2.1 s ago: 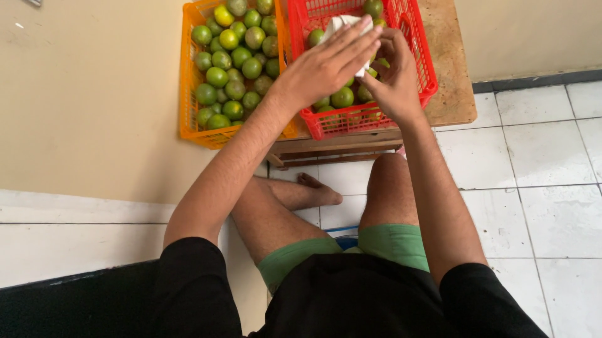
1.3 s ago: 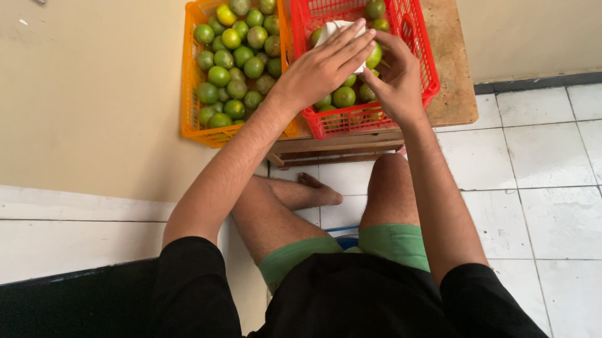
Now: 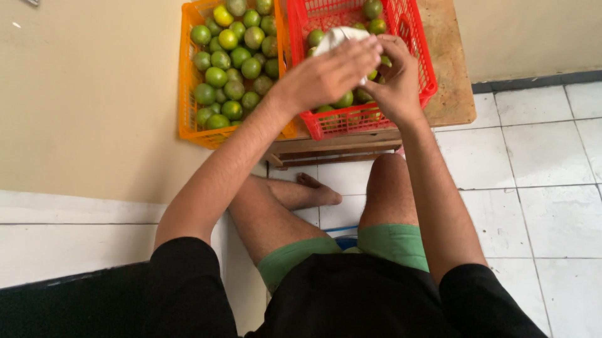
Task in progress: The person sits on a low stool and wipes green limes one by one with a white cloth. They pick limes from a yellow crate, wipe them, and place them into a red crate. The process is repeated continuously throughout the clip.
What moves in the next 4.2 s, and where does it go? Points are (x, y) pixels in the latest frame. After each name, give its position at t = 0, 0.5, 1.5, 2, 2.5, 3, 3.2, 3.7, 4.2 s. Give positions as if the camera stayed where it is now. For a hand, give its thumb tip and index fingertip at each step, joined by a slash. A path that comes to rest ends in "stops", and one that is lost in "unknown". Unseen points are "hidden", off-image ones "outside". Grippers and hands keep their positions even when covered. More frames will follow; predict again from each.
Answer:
white cloth: (340, 45) (338, 47) (307, 44) (277, 74) (269, 65) stops
green lime: (378, 62) (361, 64) (314, 70) (347, 28) outside outside outside outside outside
left hand: (355, 73)/(380, 61) (351, 62)/(372, 49) (329, 50)/(336, 29) (268, 67)/(271, 50) (261, 60)/(261, 45) stops
right hand: (353, 75)/(362, 44) (344, 92)/(347, 51) (352, 84)/(357, 51) (388, 28)/(380, 22) (360, 1)/outside (350, 13)/outside (350, 12)/outside unknown

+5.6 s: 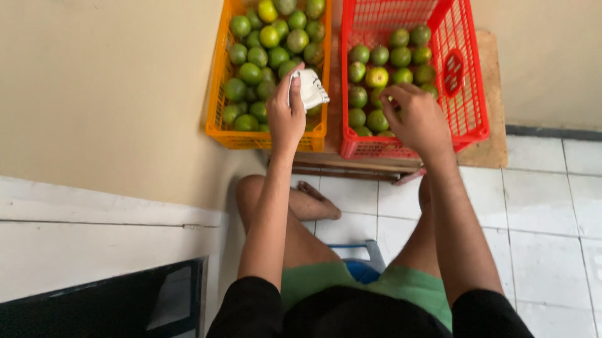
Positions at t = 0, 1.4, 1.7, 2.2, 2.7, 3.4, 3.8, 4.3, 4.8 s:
white cloth: (310, 90) (410, 73) (407, 76) (387, 79) (385, 83) (382, 83) (379, 85) (384, 90) (384, 85)
left hand: (297, 78)/(303, 62) (401, 92)/(402, 70) (377, 98)/(390, 77) (277, 103)/(261, 91) (276, 104)/(255, 82) (279, 109)/(267, 79) (280, 107)/(269, 90) (283, 104)/(275, 94) (285, 102)/(281, 99)
right hand: (384, 100)/(382, 98) (389, 84)/(398, 50) (379, 89)/(391, 55) (377, 86)/(386, 64) (375, 91)/(382, 69) (371, 97)/(378, 72) (369, 98)/(384, 75) (371, 102)/(385, 76) (372, 96)/(384, 72)

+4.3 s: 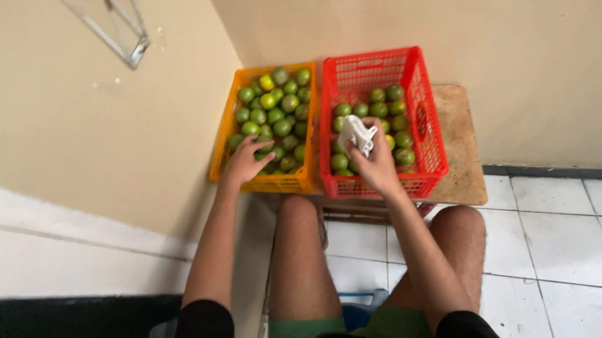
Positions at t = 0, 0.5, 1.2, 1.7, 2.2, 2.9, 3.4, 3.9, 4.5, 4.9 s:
white cloth: (358, 135) (358, 131) (355, 130) (360, 126) (384, 117) (395, 132) (393, 120) (384, 125) (394, 124) (384, 126)
green lime: (262, 156) (262, 156) (261, 141) (261, 140) (277, 129) (365, 131) (367, 124) (359, 124) (366, 124) (360, 125)
left hand: (276, 151)/(272, 143) (278, 149)/(276, 147) (269, 148)/(262, 150) (268, 143)/(258, 135) (287, 134)/(273, 117) (374, 147)/(353, 115) (371, 138)/(356, 104) (367, 139)/(358, 99) (371, 139)/(358, 105) (362, 142)/(354, 104)
right hand: (348, 146)/(358, 124) (347, 141)/(356, 121) (348, 135)/(352, 123) (354, 128)/(357, 122) (379, 119)/(394, 98) (371, 145)/(395, 107) (380, 125)/(393, 99) (373, 129)/(384, 103) (382, 129)/(392, 102) (373, 131)/(382, 105)

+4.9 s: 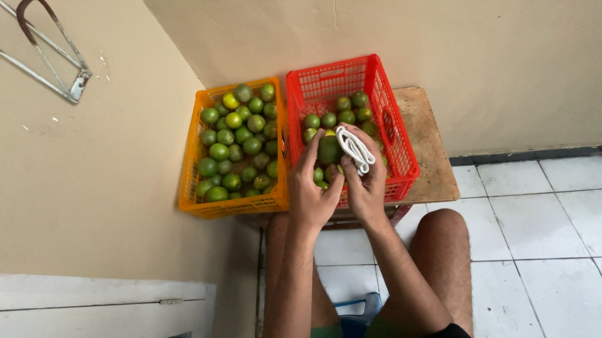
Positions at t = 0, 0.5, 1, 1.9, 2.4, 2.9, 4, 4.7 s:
white cloth: (355, 149) (356, 147) (363, 155) (363, 163) (364, 165) (367, 175) (373, 188) (369, 184)
green lime: (329, 150) (331, 150) (340, 158) (342, 163) (341, 168) (344, 168) (347, 187) (348, 189)
left hand: (334, 168)/(321, 129) (333, 169)/(315, 125) (351, 176)/(336, 142) (353, 179)/(338, 148) (347, 181)/(341, 147) (356, 185)/(343, 152) (353, 207)/(348, 173) (355, 202)/(342, 169)
right hand: (343, 155)/(349, 128) (348, 153)/(353, 126) (353, 168)/(357, 134) (360, 187)/(352, 148) (351, 176)/(343, 163) (361, 192)/(350, 177) (363, 196)/(350, 187) (359, 192)/(349, 178)

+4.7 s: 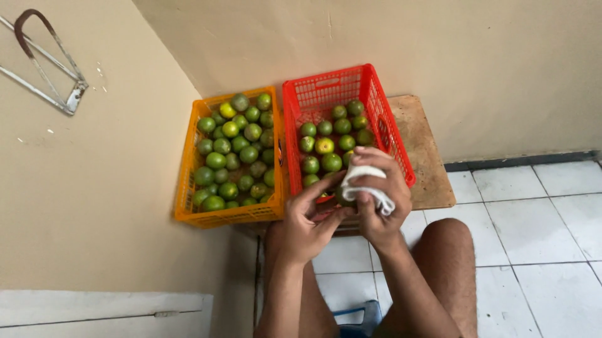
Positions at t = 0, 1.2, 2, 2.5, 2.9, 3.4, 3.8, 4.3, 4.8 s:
white cloth: (367, 186) (361, 178) stops
green lime: (346, 192) (338, 178) (338, 176) stops
left hand: (352, 204)/(340, 172) (348, 193)/(334, 160) stops
right hand: (357, 194)/(347, 181) (350, 190)/(350, 167) (350, 186)/(350, 165) (349, 184)/(349, 163) stops

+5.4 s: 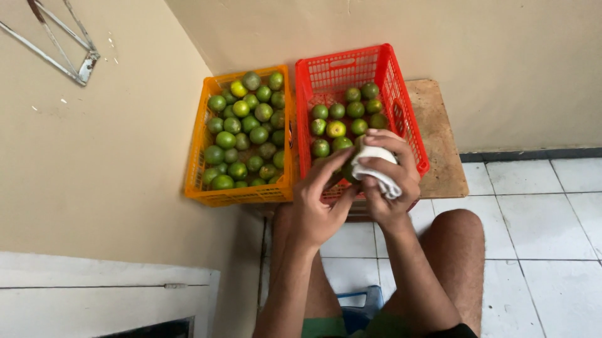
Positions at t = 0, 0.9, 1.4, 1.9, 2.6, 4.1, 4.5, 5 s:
white cloth: (376, 169) (375, 173) (373, 182) (359, 151) (367, 185) (371, 118) (369, 90) (354, 131)
green lime: (353, 167) (351, 177) (352, 174) (335, 153) (339, 186) (339, 132) (371, 115) (355, 127)
left hand: (361, 183)/(348, 149) (357, 188)/(348, 154) (357, 191)/(350, 159) (343, 164)/(330, 136) (347, 197)/(341, 171) (348, 141)/(336, 119) (371, 121)/(376, 99) (359, 140)/(330, 104)
right hand: (371, 175)/(364, 154) (361, 191)/(358, 172) (362, 197)/(356, 178) (351, 148)/(350, 138) (354, 181)/(351, 173) (359, 116)/(360, 106) (381, 93)/(360, 92) (358, 132)/(361, 107)

